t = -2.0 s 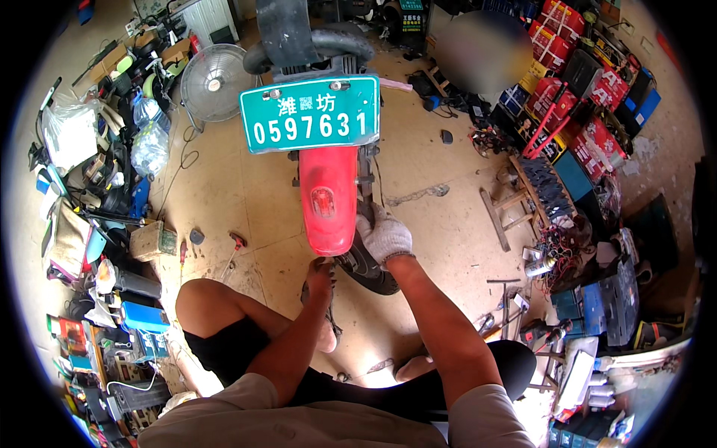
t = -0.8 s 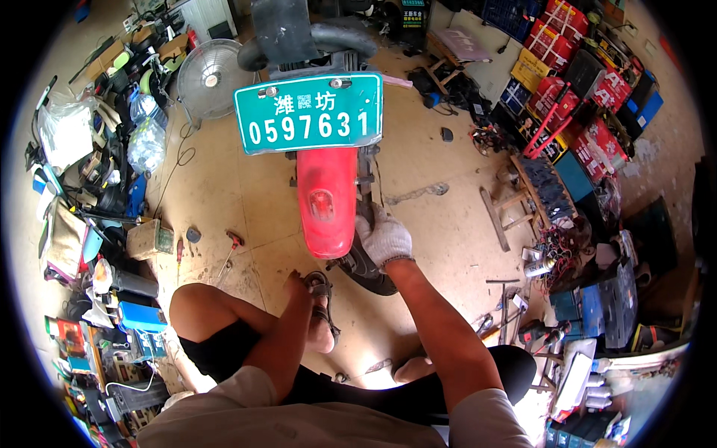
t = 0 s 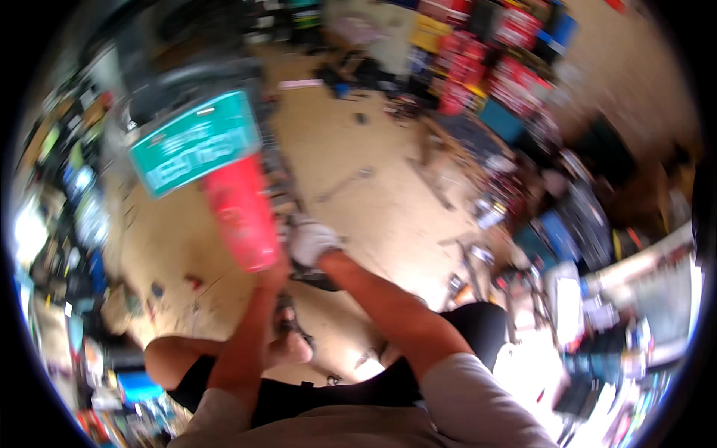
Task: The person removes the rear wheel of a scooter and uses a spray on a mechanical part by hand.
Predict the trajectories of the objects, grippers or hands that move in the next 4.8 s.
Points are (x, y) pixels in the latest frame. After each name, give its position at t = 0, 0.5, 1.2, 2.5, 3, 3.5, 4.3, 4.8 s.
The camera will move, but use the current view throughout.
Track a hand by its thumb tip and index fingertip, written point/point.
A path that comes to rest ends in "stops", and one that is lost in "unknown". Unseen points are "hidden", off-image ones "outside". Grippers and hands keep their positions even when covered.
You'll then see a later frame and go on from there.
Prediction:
black scooter wheel: (308, 262) (280, 251) (305, 253) (325, 230) stops
brass-colored drum brake assembly: hidden (550, 371) (550, 371) (550, 371) (550, 371) (550, 371) (498, 366) (487, 361)
left hand: (282, 236)/(276, 217) (260, 212)/(256, 200) (284, 218)/(273, 203) (282, 234)/(272, 225) (284, 231)/(274, 221) (272, 244)/(265, 230) (311, 316)/(309, 291) (328, 330)/(329, 304)
right hand: (289, 229)/(297, 221) (288, 245)/(299, 244) (339, 263)/(356, 226) (347, 215)/(360, 182) (355, 200)/(363, 190) (537, 231)/(540, 209) (484, 379)/(487, 384) (464, 358)/(476, 354)

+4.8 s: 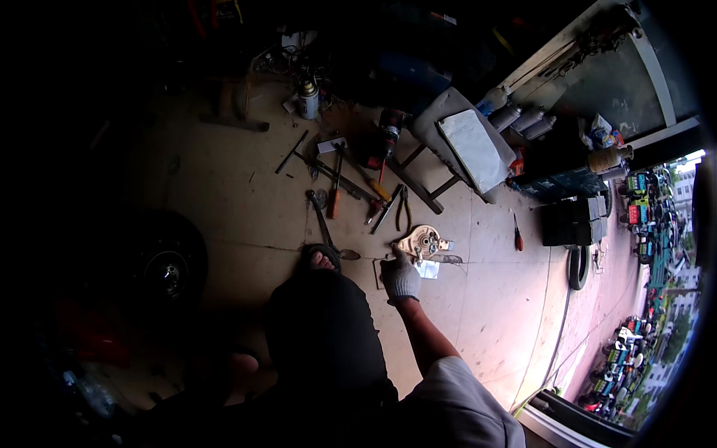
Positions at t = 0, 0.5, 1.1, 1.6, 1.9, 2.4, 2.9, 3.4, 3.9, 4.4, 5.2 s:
brass-colored drum brake assembly: (422, 243) (420, 246) (401, 256) (380, 246) (350, 154) (111, 355) (86, 333) (105, 314) (158, 286) (159, 298) (156, 305)
small metal spacer: hidden hidden hidden hidden hidden hidden (161, 342) (207, 375) (234, 390) (251, 399) (250, 375)
left hand: (221, 358)/(200, 338) (240, 367)/(217, 345) (232, 368)/(226, 347) (219, 310)/(213, 296) (157, 250)/(186, 231) (124, 268)/(136, 256) (132, 343)/(139, 328) (188, 428)/(186, 422) (241, 394)/(238, 390) (244, 399)/(242, 397) (248, 388)/(246, 385)
right hand: (389, 262)/(401, 249) (440, 259)/(440, 256) (397, 285)/(398, 284) (374, 285)/(374, 278) (366, 229)/(363, 200) (186, 335)/(164, 293) (157, 324)/(159, 307) (163, 272)/(163, 252) (203, 240)/(197, 236) (191, 244)/(189, 237) (192, 255)/(187, 251)

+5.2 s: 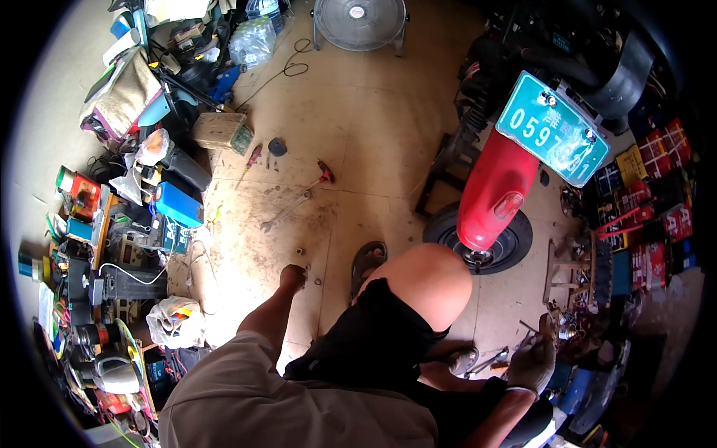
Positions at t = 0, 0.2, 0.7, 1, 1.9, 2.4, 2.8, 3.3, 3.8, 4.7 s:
brass-colored drum brake assembly: (549, 330) (548, 335) (579, 319) (579, 314) (586, 320) (623, 271) (596, 292) (597, 287) (590, 280) (576, 288)
left hand: (301, 276)/(303, 273) (305, 268)/(305, 264) (300, 265)/(297, 261) (299, 269)/(295, 262) (316, 216)/(317, 206) (581, 285)/(632, 228) (562, 297)/(610, 242) (564, 281)/(603, 238) (554, 286)/(599, 233) (548, 302)/(588, 254)
right hand: (550, 337)/(546, 326) (549, 334)/(547, 322) (553, 337)/(554, 320) (542, 334)/(550, 316) (550, 336)/(556, 334) (588, 301)/(594, 293) (567, 321)/(570, 316) (580, 313)/(596, 304) (575, 308)/(590, 296) (555, 321)/(562, 318)

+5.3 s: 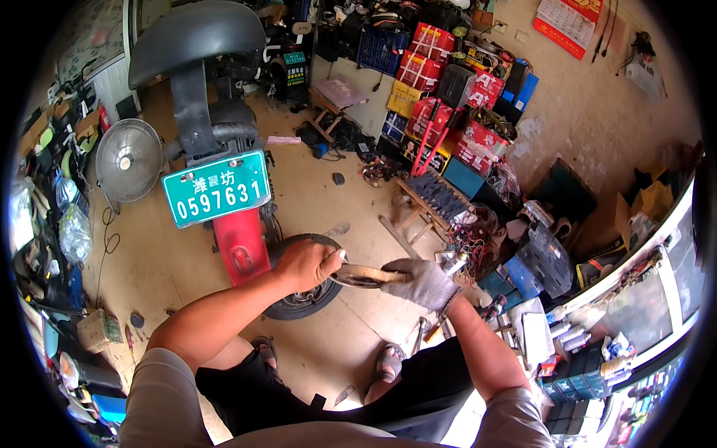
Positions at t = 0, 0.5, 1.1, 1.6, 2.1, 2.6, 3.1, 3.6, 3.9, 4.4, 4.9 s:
brass-colored drum brake assembly: (363, 276) (357, 282) (340, 296) (339, 281) (369, 249) (377, 232) (359, 221) (350, 207) (355, 209) (360, 209) (349, 205)
spray can: (454, 264) (456, 263) (457, 263) (453, 259) (459, 249) (374, 270) (357, 258) (366, 250) (372, 250) (385, 252) (428, 288)
left hand: (344, 254)/(326, 266) (338, 245)/(319, 278) (308, 262)/(304, 284) (306, 248)/(301, 271) (329, 219)/(339, 248) (332, 229)/(356, 252) (314, 223)/(340, 248) (304, 210)/(326, 235) (304, 212)/(330, 233) (305, 208)/(323, 238) (299, 202)/(315, 237)
right hand: (386, 287)/(388, 270) (440, 251)/(442, 245) (451, 269)/(474, 262) (452, 257)/(465, 256) (487, 240)/(479, 218) (399, 266)/(409, 209) (353, 249)/(399, 202) (365, 242)/(427, 193) (373, 241)/(425, 194) (399, 227)/(437, 197) (467, 271)/(436, 207)

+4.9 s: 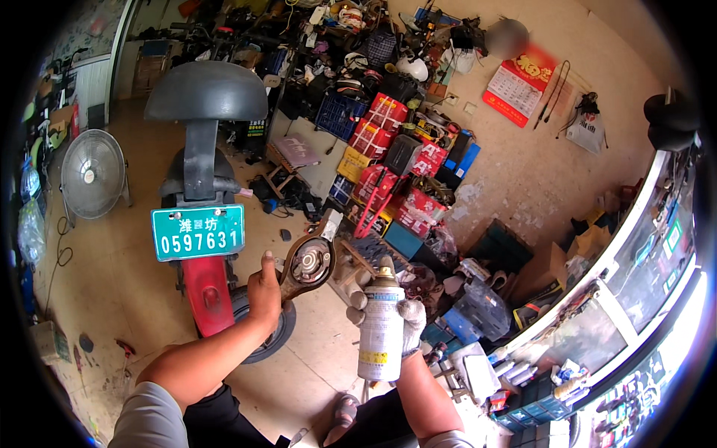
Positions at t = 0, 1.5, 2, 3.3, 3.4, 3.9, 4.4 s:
brass-colored drum brake assembly: (310, 261) (322, 280) (323, 282) (317, 295) (317, 300) (320, 311) (321, 313)
spray can: (381, 325) (320, 305) (321, 306) (334, 321) (357, 324) (365, 337) (363, 337)
left hand: (268, 254)/(279, 286) (293, 265)/(293, 298) (293, 266)/(293, 300) (289, 270)/(287, 300) (289, 271)/(288, 302) (299, 277)/(285, 302) (291, 280)/(283, 304)
right hand: (411, 310)/(386, 264) (309, 310)/(321, 279) (309, 310)/(322, 280) (327, 307)/(351, 271) (352, 300)/(374, 272) (370, 313)/(367, 283) (364, 308)/(375, 284)

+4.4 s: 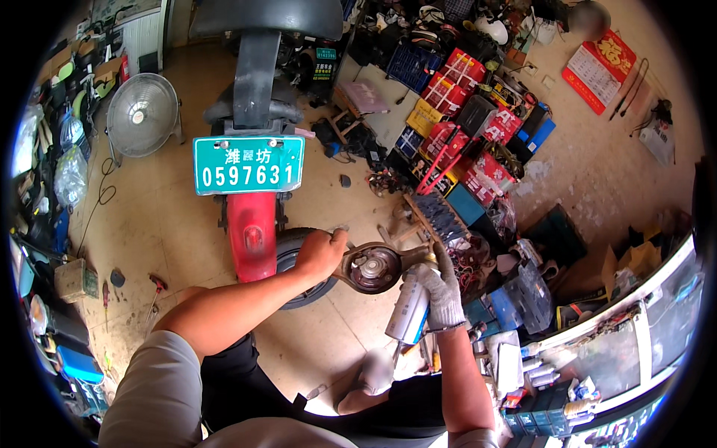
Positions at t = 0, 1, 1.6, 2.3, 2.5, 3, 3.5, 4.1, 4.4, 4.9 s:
brass-colored drum brake assembly: (371, 268) (371, 270) (371, 270) (360, 265) (360, 268) (357, 274) (356, 274) (350, 279) (330, 282) (316, 296)
spray can: (411, 302) (373, 296) (372, 304) (383, 302) (381, 301) (373, 298) (369, 301) (363, 306) (448, 302) (447, 405)
left hand: (346, 227)/(332, 252) (365, 239)/(339, 273) (364, 239)/(339, 272) (351, 227)/(327, 252) (359, 231)/(330, 256) (363, 242)/(332, 259) (364, 243)/(332, 260) (354, 245)/(320, 257) (342, 251)/(305, 252) (320, 261)/(299, 268)
right hand: (421, 271)/(435, 246) (359, 293)/(370, 263) (358, 295)/(365, 268) (372, 306)/(382, 276) (368, 305)/(377, 277) (360, 305)/(368, 280) (356, 308)/(363, 282) (355, 311)/(364, 279) (447, 291)/(472, 262) (454, 394)/(470, 398)

